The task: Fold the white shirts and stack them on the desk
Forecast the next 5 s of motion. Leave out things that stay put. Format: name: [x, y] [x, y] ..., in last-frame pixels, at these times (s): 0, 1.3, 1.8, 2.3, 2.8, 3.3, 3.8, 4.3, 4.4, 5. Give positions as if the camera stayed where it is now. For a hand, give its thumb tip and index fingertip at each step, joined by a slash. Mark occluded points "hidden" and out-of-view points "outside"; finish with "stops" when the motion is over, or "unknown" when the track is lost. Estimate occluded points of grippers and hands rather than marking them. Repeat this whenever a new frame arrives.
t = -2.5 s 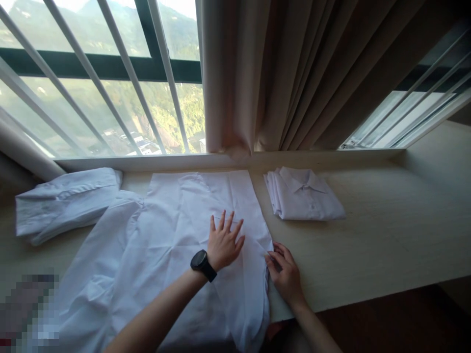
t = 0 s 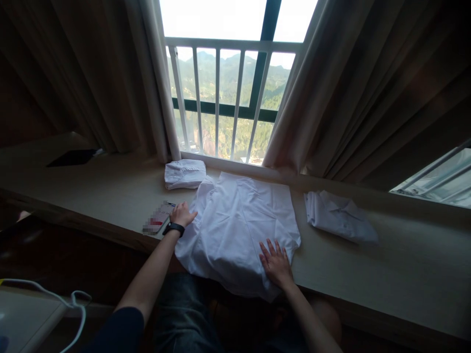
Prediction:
white long-sleeved shirt: [239, 230] [247, 230] [251, 230] [255, 231] [250, 228] [248, 223] stops
left hand: [196, 212]/[188, 206] [236, 263]/[241, 245] [214, 259]/[213, 238] [204, 265]/[211, 247] [214, 235]/[217, 227] [222, 216]/[219, 219] [219, 211]/[215, 215] [223, 216]/[218, 215] stops
right hand: [262, 256]/[260, 243] [260, 217]/[257, 219] [298, 178]/[300, 170] [332, 161]/[331, 157] [300, 150]/[294, 150] [300, 146]/[294, 147] [277, 170]/[277, 171] unknown

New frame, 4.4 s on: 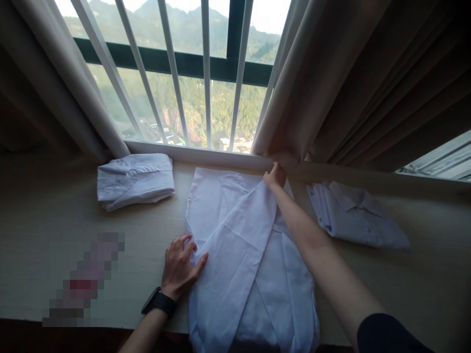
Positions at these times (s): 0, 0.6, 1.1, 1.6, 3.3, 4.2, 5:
white long-sleeved shirt: [249, 257] [244, 253] [246, 255] [248, 255] [248, 266] [251, 269] [245, 249]
left hand: [205, 254]/[197, 252] [205, 253]/[198, 250] [206, 253]/[197, 250] [205, 253]/[197, 250] [188, 248]/[194, 241] [204, 268]/[187, 259] [205, 296]/[205, 282]
right hand: [264, 173]/[268, 167] [246, 177]/[248, 176] [267, 178]/[270, 178] [271, 184]/[269, 179] [261, 232]/[261, 226] [224, 266]/[225, 244] [183, 206]/[186, 205]

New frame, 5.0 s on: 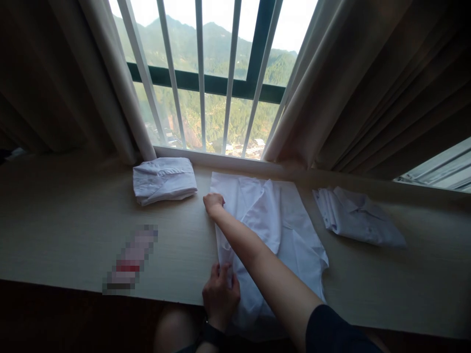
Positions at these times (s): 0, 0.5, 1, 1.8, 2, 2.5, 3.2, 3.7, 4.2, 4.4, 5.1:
white long-sleeved shirt: [263, 240] [273, 257] [273, 253] [277, 263] [280, 255] [288, 266] [286, 266] [283, 268] [283, 278] [288, 282] [278, 257]
left hand: [232, 277]/[231, 266] [234, 297]/[235, 279] [234, 310]/[236, 291] [240, 336]/[237, 326] [238, 350]/[237, 338] outside/[253, 342] [265, 312]/[259, 289] [253, 324]/[235, 314] [239, 323]/[233, 321] [254, 299]/[246, 280] [270, 250]/[271, 232]
right hand: [207, 203]/[209, 202] [251, 191]/[250, 192] [245, 185]/[245, 178] [257, 215]/[254, 203] [263, 268]/[262, 259] [276, 276]/[270, 266] [312, 307]/[307, 287] [321, 276]/[323, 259] [324, 289]/[321, 288] [329, 298]/[325, 296] [270, 197]/[268, 196]

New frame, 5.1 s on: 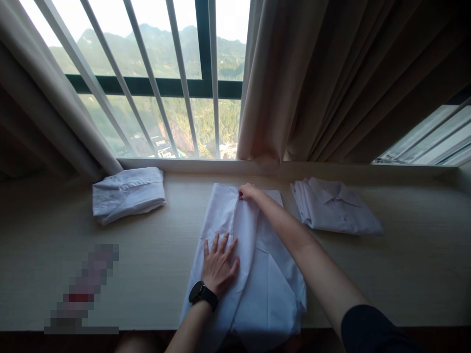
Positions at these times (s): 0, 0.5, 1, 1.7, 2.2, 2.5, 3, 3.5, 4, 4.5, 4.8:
white long-sleeved shirt: [248, 263] [247, 260] [247, 259] [246, 258] [245, 256] [246, 259] [247, 269] [246, 272] [240, 272] [244, 281] [247, 277]
left hand: [236, 257]/[238, 238] [236, 257]/[238, 238] [237, 257]/[237, 238] [236, 257]/[236, 237] [243, 259]/[238, 239] [244, 261]/[238, 240] [250, 273]/[254, 254] [264, 292]/[267, 271] [262, 293]/[265, 273] [262, 287]/[265, 268] [260, 251]/[268, 247]
right hand: [241, 198]/[240, 197] [240, 194]/[241, 188] [247, 194]/[246, 191] [242, 189]/[244, 184] [240, 192]/[244, 186] [282, 222]/[287, 213] [290, 298]/[293, 297] [293, 306]/[300, 307] [261, 313]/[269, 299] [287, 346]/outside [290, 351]/[285, 345]

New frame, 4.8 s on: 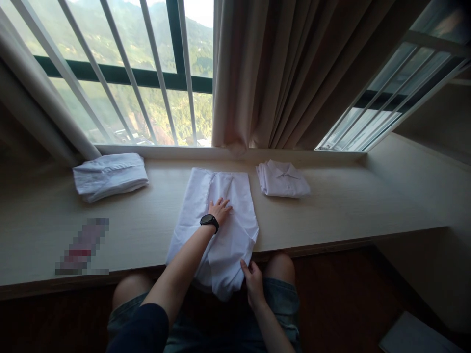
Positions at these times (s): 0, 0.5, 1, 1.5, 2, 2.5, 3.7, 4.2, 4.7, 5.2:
white long-sleeved shirt: [217, 227] [218, 229] [217, 229] [218, 229] [215, 231] [217, 225] [212, 228] [211, 234] [207, 234] [216, 236]
left hand: [227, 211]/[233, 208] [227, 203]/[230, 205] [224, 213]/[225, 214] [228, 212]/[228, 208] [230, 215]/[228, 205] [194, 224]/[188, 214] [234, 271]/[239, 263] [217, 292]/[227, 276] [201, 298]/[213, 292] [181, 276]/[188, 264]
right hand: [243, 260]/[242, 263] [242, 259]/[247, 274] [244, 259]/[245, 272] [242, 261]/[246, 275] [240, 261]/[243, 265] [245, 247]/[249, 248] [240, 197]/[247, 201] [252, 199]/[258, 194] unknown

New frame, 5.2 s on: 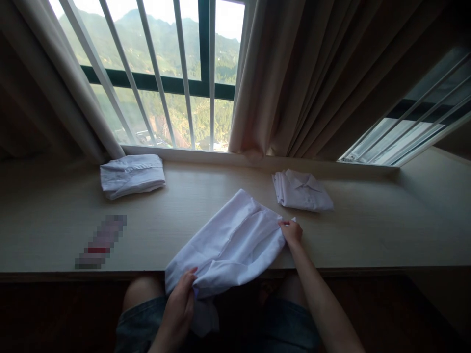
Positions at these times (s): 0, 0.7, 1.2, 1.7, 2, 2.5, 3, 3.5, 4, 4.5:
white long-sleeved shirt: [230, 245] [256, 254] [256, 246] [243, 237] [247, 245] [243, 239] [238, 236] stops
left hand: [194, 287]/[201, 274] [219, 248]/[225, 252] [217, 233]/[219, 236] unknown
right hand: [281, 222]/[283, 225] [311, 239]/[315, 234] [252, 237]/[247, 225] [264, 237]/[265, 224] [270, 234]/[268, 222] [266, 223]/[264, 213] [293, 222]/[288, 217] [300, 231]/[300, 225] [306, 227]/[308, 221] [313, 237]/[316, 227]

